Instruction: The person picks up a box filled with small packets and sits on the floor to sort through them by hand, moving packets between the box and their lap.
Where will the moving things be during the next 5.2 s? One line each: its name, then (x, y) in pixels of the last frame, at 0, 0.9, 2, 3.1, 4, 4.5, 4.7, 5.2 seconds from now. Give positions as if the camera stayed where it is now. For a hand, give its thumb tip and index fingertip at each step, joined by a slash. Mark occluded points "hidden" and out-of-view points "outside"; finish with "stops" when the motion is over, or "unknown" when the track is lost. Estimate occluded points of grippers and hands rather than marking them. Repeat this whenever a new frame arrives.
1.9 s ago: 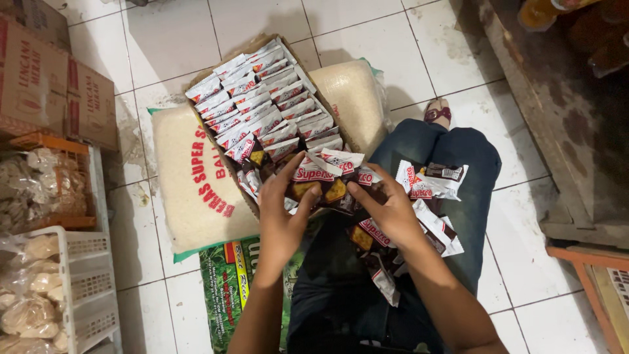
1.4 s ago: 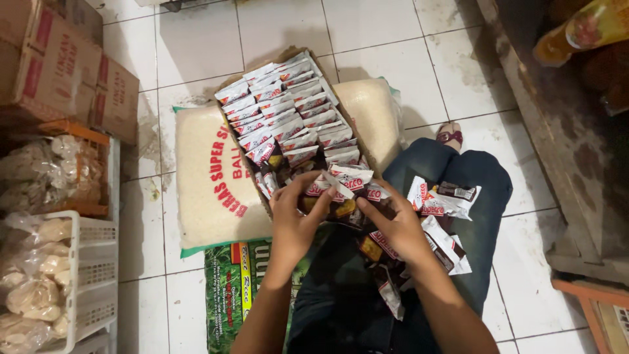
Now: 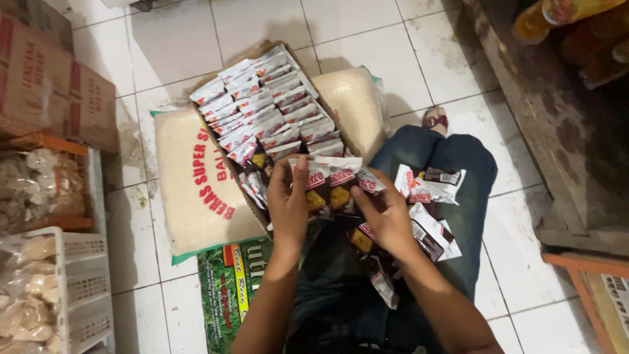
bunch of Superco snack packets: (336, 186) (349, 188) (345, 178) (341, 193) (354, 185) (358, 184) (357, 180) (297, 169)
left hand: (301, 162)/(307, 161) (343, 170)/(340, 165) (336, 177)/(344, 168) (348, 213)/(343, 171) (294, 187)/(290, 166) (306, 188)/(291, 172) (284, 187)/(271, 182) (281, 195)/(269, 165)
right hand: (353, 191)/(355, 173) (346, 204)/(361, 175) (360, 195)/(390, 145) (340, 223)/(353, 159) (347, 200)/(365, 170) (351, 199)/(371, 171) (348, 195)/(368, 165) (307, 177)/(287, 149)

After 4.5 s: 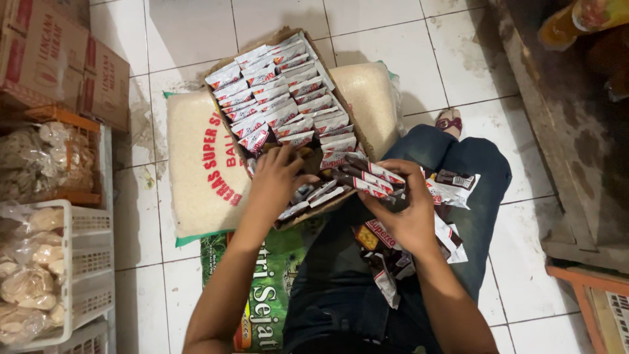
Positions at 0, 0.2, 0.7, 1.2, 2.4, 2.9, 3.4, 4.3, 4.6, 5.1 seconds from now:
bunch of Superco snack packets: (371, 178) (369, 174) (308, 159) (298, 153) (302, 149) stops
left hand: (316, 179)/(301, 161) (294, 176)/(281, 170) (290, 184)/(280, 153) (293, 180)/(279, 152) (295, 169)/(293, 134) (300, 166)/(292, 134) stops
right hand: (362, 193)/(385, 165) (359, 188)/(383, 160) (318, 168)/(300, 138) (314, 165)/(293, 146) (314, 163)/(295, 117) (338, 177)/(327, 154) (348, 154)/(336, 147) (334, 162)/(332, 145) (345, 161)/(334, 145) (328, 163)/(325, 139)

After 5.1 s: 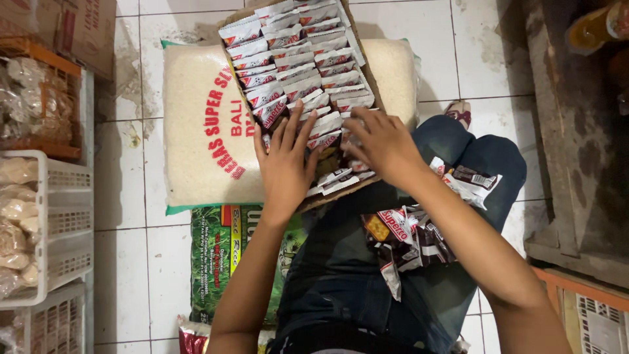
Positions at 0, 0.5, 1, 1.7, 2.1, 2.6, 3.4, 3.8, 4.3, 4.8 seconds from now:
small bunch of Superco snack packets: (466, 183) (466, 183) (466, 183) (466, 183) (466, 183) (466, 183) (466, 184) (479, 177) (458, 207) (481, 203)
left hand: (320, 146)/(313, 111) (320, 145)/(313, 111) (320, 147)/(313, 114) (316, 140)/(314, 116) (324, 151)/(314, 116) (375, 174)/(369, 130) (449, 167)/(461, 152) (434, 154)/(445, 139) (425, 170)/(442, 179) (436, 185)/(450, 191)
right hand: (347, 148)/(348, 121) (326, 192)/(330, 169) (335, 196)/(325, 176) (329, 173)/(322, 160) (333, 166)/(325, 131) (482, 178)/(507, 151) (481, 190)/(498, 176) (510, 214)/(522, 221) (466, 237)/(465, 240) (497, 227)/(512, 207)

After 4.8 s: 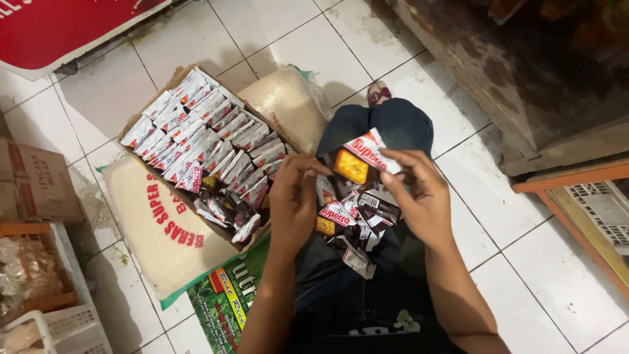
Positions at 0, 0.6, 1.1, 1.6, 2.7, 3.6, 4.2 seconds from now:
small bunch of Superco snack packets: (354, 165) (353, 208) (352, 205) (367, 188) (255, 196) (260, 199) (254, 199)
left hand: (312, 171)/(322, 170) (344, 185)/(348, 173) (347, 179)/(345, 164) (352, 188)/(347, 160) (240, 216)/(240, 203) (241, 208)/(241, 193) (238, 201)/(239, 194)
right hand: (384, 176)/(384, 155) (367, 190)/(358, 172) (363, 187)/(356, 167) (386, 167)/(386, 158) (266, 204)/(243, 184) (279, 210)/(260, 199) (275, 206)/(255, 197)

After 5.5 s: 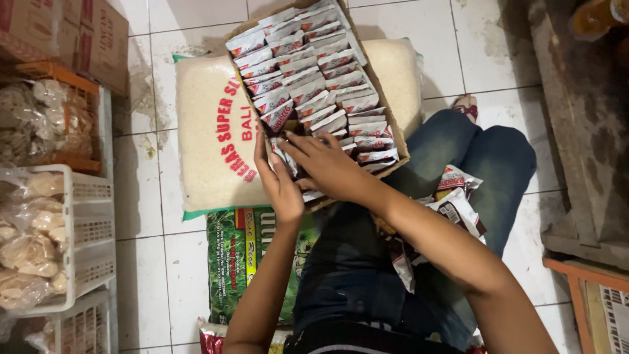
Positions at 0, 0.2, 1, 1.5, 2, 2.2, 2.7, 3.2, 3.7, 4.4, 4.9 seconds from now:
Superco snack packet: (283, 157) (283, 157) (291, 154) (294, 156) (288, 144) (315, 132) (452, 193) (449, 229) hidden hidden hidden
left hand: (273, 154)/(261, 133) (273, 154)/(261, 134) (272, 155)/(262, 134) (271, 156)/(261, 135) (270, 155)/(260, 135) (270, 155)/(260, 134) (408, 195)/(423, 172) (410, 200)/(424, 187) (272, 164)/(276, 136) stops
right hand: (301, 187)/(282, 141) (299, 184)/(277, 137) (300, 161)/(299, 159) (307, 189)/(284, 166) (298, 158)/(292, 154) (338, 138)/(333, 127) (476, 212)/(481, 204) (465, 248)/(467, 219) (325, 187)/(312, 165) (305, 180)/(291, 163) (313, 208)/(298, 173)

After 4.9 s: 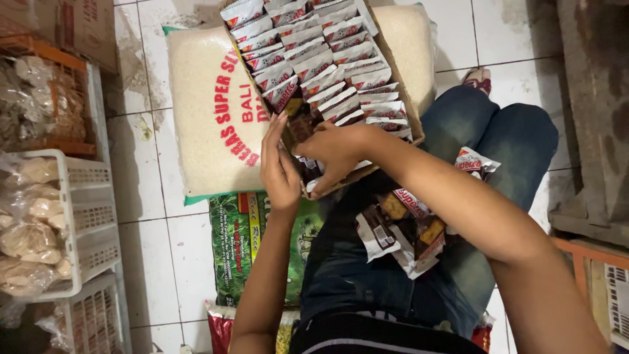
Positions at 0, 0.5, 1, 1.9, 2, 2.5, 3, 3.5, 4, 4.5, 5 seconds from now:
cardboard box of snack packets: (321, 84) (324, 83) (323, 81) (328, 70) stops
Superco snack packet: (310, 171) (315, 165) (297, 155) (296, 161) (300, 160) (380, 131) (568, 229) (522, 195) (500, 183) (463, 155) (479, 163)
Superco snack packet: hidden hidden (313, 192) (313, 201) (315, 204) (337, 185) (482, 156) (524, 169) (503, 177) (472, 158) (490, 164)
Superco snack packet: hidden hidden hidden hidden hidden hidden hidden hidden hidden (515, 248) (532, 250)
left hand: (279, 146)/(282, 120) (286, 151)/(271, 125) (267, 136)/(258, 113) (309, 203)/(307, 197) (306, 206)/(305, 199) (310, 177)/(305, 169) (458, 151)/(461, 142) (497, 191)/(497, 132) (491, 189)/(487, 163) (454, 161)/(438, 120) (470, 173)/(448, 116)
right hand: (320, 194)/(303, 157) (318, 167)/(306, 155) (309, 152)/(293, 143) (305, 164)/(289, 152) (311, 152)/(296, 142) (416, 109)/(425, 100) (570, 209)/(568, 190) (553, 185)/(558, 179) (545, 184)/(546, 171) (521, 211)/(538, 186) (518, 255)/(532, 234)

